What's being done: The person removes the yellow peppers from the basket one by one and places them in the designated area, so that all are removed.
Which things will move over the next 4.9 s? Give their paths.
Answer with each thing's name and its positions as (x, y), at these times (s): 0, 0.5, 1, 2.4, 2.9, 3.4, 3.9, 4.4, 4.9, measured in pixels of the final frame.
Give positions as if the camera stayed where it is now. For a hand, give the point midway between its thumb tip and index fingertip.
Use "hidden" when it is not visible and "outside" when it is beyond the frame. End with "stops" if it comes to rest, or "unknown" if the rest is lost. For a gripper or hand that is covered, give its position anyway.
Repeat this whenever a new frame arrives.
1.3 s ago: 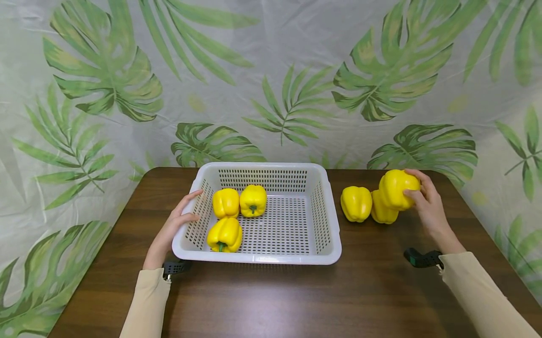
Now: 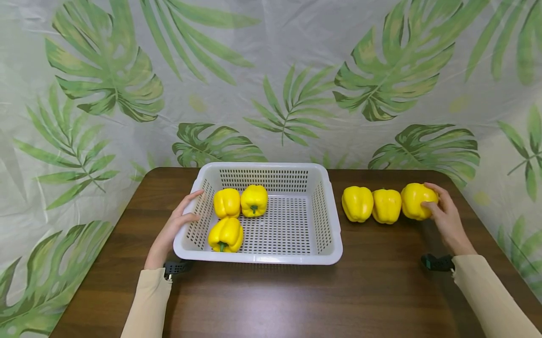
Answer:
right hand: (424, 191) (419, 191) (416, 191) (401, 176) (362, 175) (337, 174) (315, 174) (294, 178) (276, 184)

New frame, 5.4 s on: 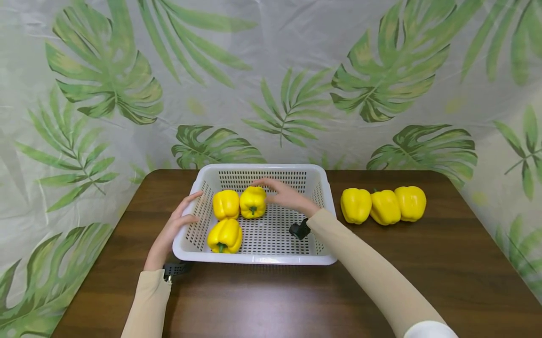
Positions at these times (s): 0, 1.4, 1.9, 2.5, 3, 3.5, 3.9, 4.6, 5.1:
yellow bell pepper: (253, 203) (255, 208) (264, 207) (265, 209) (267, 211) (267, 208) (267, 203) (278, 200) (289, 195)
right hand: (262, 193) (257, 202) (260, 199) (262, 204) (262, 206) (260, 204) (261, 196) (278, 190) (289, 184)

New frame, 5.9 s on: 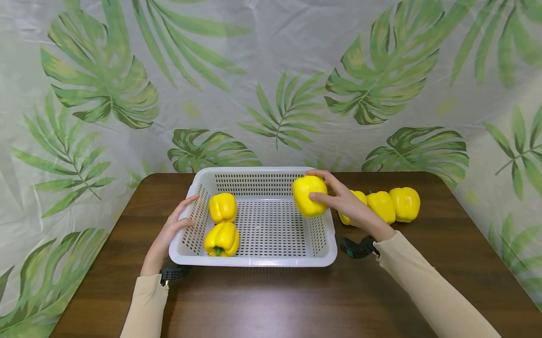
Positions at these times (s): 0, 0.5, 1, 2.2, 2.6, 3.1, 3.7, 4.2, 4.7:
yellow bell pepper: (310, 196) (326, 199) (344, 205) (357, 230) (360, 240) stops
right hand: (311, 183) (331, 185) (349, 192) (364, 218) (367, 227) (367, 226) (368, 218) (359, 207) (335, 198)

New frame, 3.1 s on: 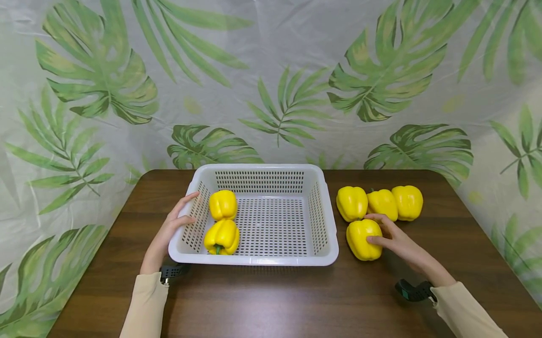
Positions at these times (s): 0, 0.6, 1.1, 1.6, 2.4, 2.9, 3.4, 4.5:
right hand: (370, 225) (370, 217) (361, 206) (337, 196) (300, 189) (273, 192) (250, 197) (227, 196)

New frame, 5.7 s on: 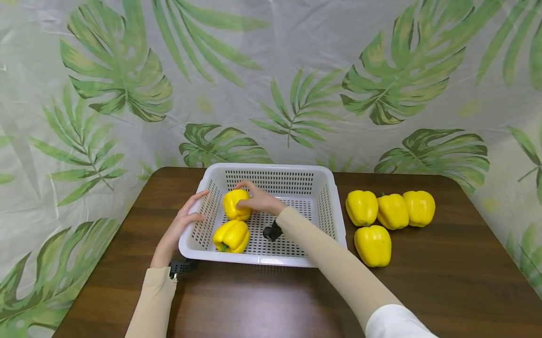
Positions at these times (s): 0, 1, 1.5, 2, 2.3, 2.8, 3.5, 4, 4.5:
yellow bell pepper: (237, 205) (250, 195) (263, 194) (281, 194) (293, 196) (311, 199) (333, 199) (352, 202) (366, 206)
right hand: (240, 197) (255, 186) (268, 185) (284, 185) (297, 186) (315, 188) (339, 189) (358, 192) (372, 195)

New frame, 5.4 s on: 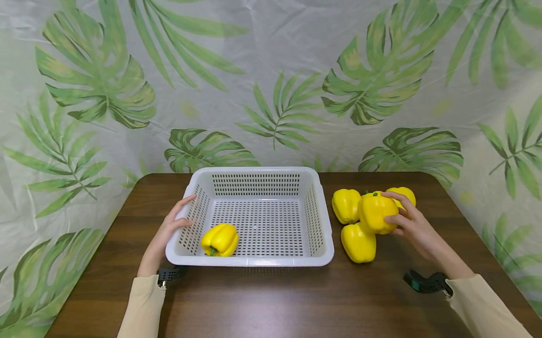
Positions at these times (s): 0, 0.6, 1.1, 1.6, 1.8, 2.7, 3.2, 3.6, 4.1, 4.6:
yellow bell pepper: (378, 213) (393, 224) (395, 239) (390, 238) (388, 236) stops
right hand: (384, 204) (399, 214) (401, 227) (395, 227) (393, 225) (393, 208) (375, 201) (352, 196) (321, 194) (288, 196)

